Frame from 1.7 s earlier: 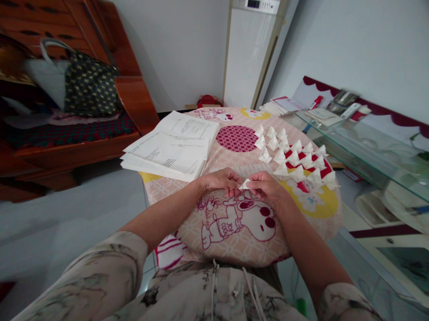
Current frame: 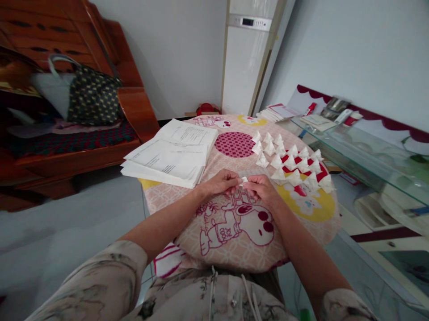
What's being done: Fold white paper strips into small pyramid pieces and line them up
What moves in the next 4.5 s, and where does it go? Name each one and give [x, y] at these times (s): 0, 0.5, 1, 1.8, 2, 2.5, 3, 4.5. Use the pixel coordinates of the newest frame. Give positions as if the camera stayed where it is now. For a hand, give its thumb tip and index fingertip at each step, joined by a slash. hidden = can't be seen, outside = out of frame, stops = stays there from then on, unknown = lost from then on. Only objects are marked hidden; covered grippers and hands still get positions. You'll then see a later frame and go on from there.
small folded white paper pyramid: [243, 180] [243, 179] [243, 173] [236, 169] [234, 174] stops
left hand: [244, 182]/[236, 190] [245, 182]/[238, 188] [245, 172]/[237, 180] [234, 172]/[232, 177] [230, 178]/[235, 172] [230, 175]/[234, 175] [230, 181]/[232, 175] [228, 173]/[229, 173]
right hand: [243, 185]/[249, 192] [244, 179]/[248, 188] [244, 174]/[251, 184] [239, 172]/[243, 179] [238, 178]/[236, 172] [242, 174]/[238, 174] [237, 180]/[234, 177] [241, 175]/[238, 177]

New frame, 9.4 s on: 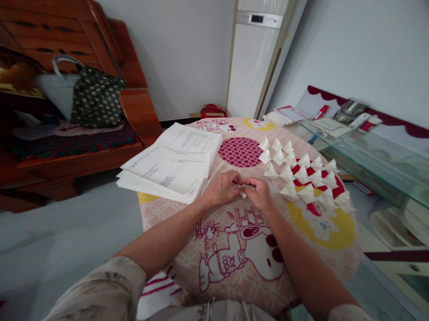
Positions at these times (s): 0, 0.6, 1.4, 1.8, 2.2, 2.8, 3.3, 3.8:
small folded white paper pyramid: [243, 192] [244, 183] [244, 182] [245, 186] stops
left hand: [240, 188]/[240, 185] [237, 183]/[238, 185] [236, 183]/[239, 183] [237, 185]/[240, 186] [235, 185]/[239, 186] [234, 188]/[240, 186] [237, 190]/[241, 183] [238, 178]/[237, 178]
right hand: [243, 189]/[239, 186] [246, 187]/[242, 175] [249, 182]/[248, 187] [252, 185]/[252, 194] [250, 187]/[258, 195] [252, 190]/[259, 196] [248, 182]/[260, 193] [257, 177]/[258, 187]

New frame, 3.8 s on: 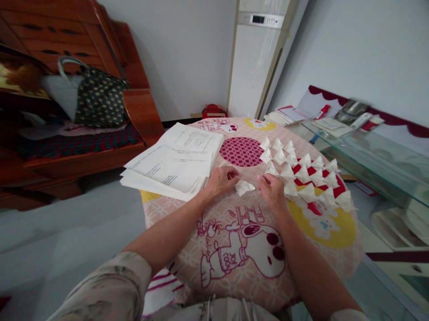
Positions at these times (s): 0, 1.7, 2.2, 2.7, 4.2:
small folded white paper pyramid: [244, 186] hidden hidden [302, 145] [302, 145]
left hand: [239, 177]/[238, 177] [235, 179]/[234, 182] [234, 179]/[235, 182] [234, 179]/[234, 182] [208, 173]/[208, 165]

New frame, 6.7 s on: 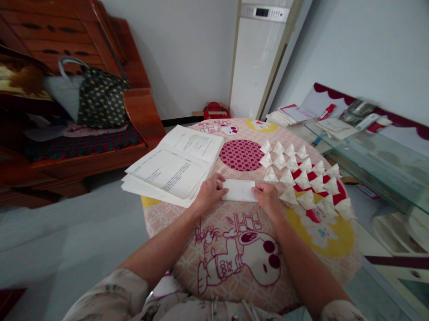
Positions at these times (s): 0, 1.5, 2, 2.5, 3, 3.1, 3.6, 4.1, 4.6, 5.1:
left hand: [226, 190]/[225, 183] [225, 190]/[224, 191] [224, 190]/[224, 190] [223, 190]/[224, 190] [223, 189]/[233, 187] [226, 189]/[236, 189] [233, 202]/[242, 196] [232, 204]/[241, 200] [232, 206]/[239, 205] [232, 207]/[239, 205]
right hand: [253, 189]/[253, 195] [253, 190]/[250, 189] [253, 190]/[250, 189] [253, 189]/[250, 189] [253, 189]/[249, 188] [252, 189]/[249, 188] [256, 188]/[253, 188] [246, 194]/[242, 195] [244, 199]/[241, 201] [259, 198]/[258, 200]

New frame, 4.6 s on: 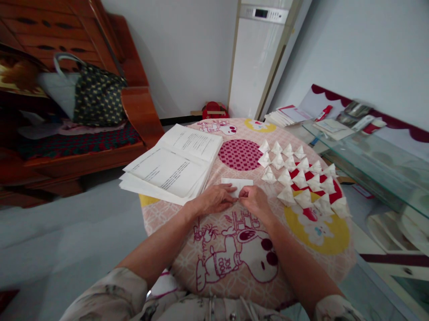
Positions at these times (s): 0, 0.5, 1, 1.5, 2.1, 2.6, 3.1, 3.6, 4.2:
small white paper sheet: [238, 186] [240, 189] [237, 188] [235, 188] [236, 187] [237, 196] [237, 201] [237, 199] [240, 191]
right hand: [242, 198]/[239, 200] [258, 197]/[256, 199] [242, 196]/[240, 197] [241, 196]/[240, 197] [241, 193]/[240, 197] [240, 193]/[239, 197] [244, 193]/[241, 197] [241, 192]/[239, 192] [252, 185]/[251, 188]

